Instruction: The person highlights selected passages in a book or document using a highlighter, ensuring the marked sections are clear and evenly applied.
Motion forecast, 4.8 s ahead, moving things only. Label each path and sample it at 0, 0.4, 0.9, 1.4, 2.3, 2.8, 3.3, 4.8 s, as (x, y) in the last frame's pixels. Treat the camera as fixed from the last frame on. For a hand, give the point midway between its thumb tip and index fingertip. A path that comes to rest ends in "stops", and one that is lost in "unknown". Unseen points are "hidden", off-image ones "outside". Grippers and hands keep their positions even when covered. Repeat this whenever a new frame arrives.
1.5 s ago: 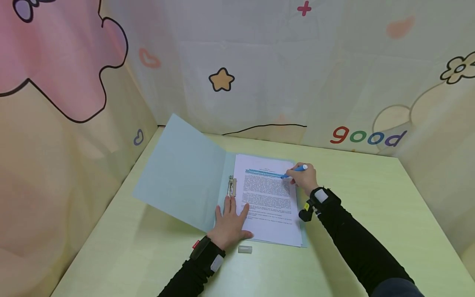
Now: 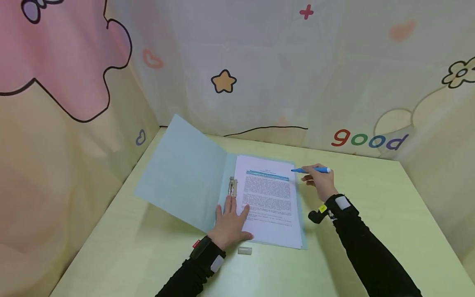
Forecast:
blue highlighter pen: (312, 170) (318, 171) (318, 171) (322, 171) (324, 171) (305, 167) (276, 159) (265, 165)
printed white page with blue highlights: (267, 200) (267, 200) (267, 200) (264, 192) (258, 176) (231, 178) (220, 181) (211, 183)
left hand: (253, 216) (276, 212) (284, 214) unknown
right hand: (301, 167) (309, 166) (309, 166) (313, 166) (316, 167) (297, 163) (272, 156) (260, 164)

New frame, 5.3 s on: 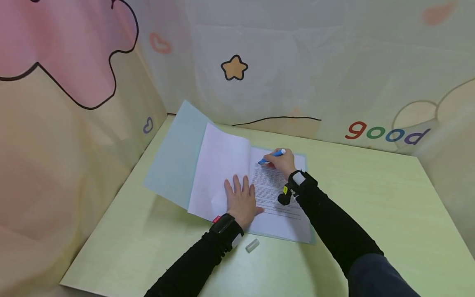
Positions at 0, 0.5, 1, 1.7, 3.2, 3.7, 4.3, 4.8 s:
blue highlighter pen: (272, 157) (271, 157) (273, 156) (276, 157) (283, 158) (285, 159) (288, 159) (290, 160)
right hand: (268, 157) (268, 158) (269, 158) (272, 158) (278, 160) (281, 160) (283, 161) (285, 160)

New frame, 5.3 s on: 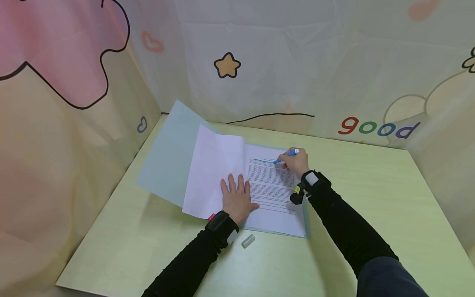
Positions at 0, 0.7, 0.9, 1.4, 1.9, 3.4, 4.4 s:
blue highlighter pen: (286, 156) (289, 157) (289, 157) (291, 157) (292, 158) (298, 158) (302, 160)
right hand: (282, 157) (284, 158) (284, 158) (285, 158) (287, 158) (292, 159) (295, 159)

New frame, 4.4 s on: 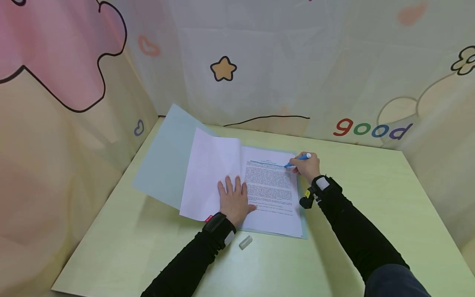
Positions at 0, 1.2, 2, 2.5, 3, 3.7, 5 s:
blue highlighter pen: (298, 161) (302, 161) (283, 155) (266, 157) (264, 158) (261, 157) (260, 156)
right hand: (292, 160) (296, 161) (277, 152) (261, 155) (259, 156) stops

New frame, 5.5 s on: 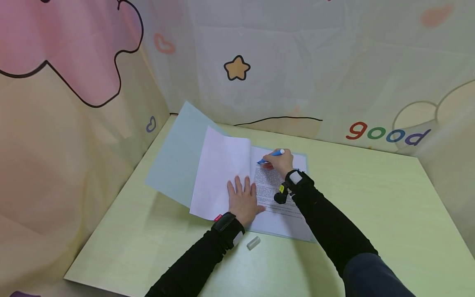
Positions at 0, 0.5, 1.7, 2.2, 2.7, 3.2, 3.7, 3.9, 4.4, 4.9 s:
blue highlighter pen: (271, 157) (273, 157) (277, 158) (280, 158) (281, 158) (284, 159) (285, 159) (286, 159) stops
right hand: (267, 156) (269, 157) (273, 158) (275, 158) (277, 158) (279, 159) (280, 160) (281, 160) stops

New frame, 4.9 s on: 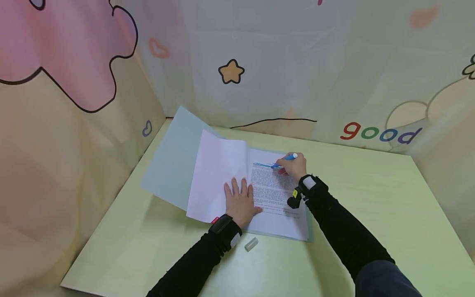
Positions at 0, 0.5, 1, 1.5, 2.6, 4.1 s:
blue highlighter pen: (285, 161) (286, 162) (287, 161) (289, 161) (293, 162) (297, 163)
right hand: (280, 162) (281, 162) (282, 161) (283, 162) (287, 162) (291, 163)

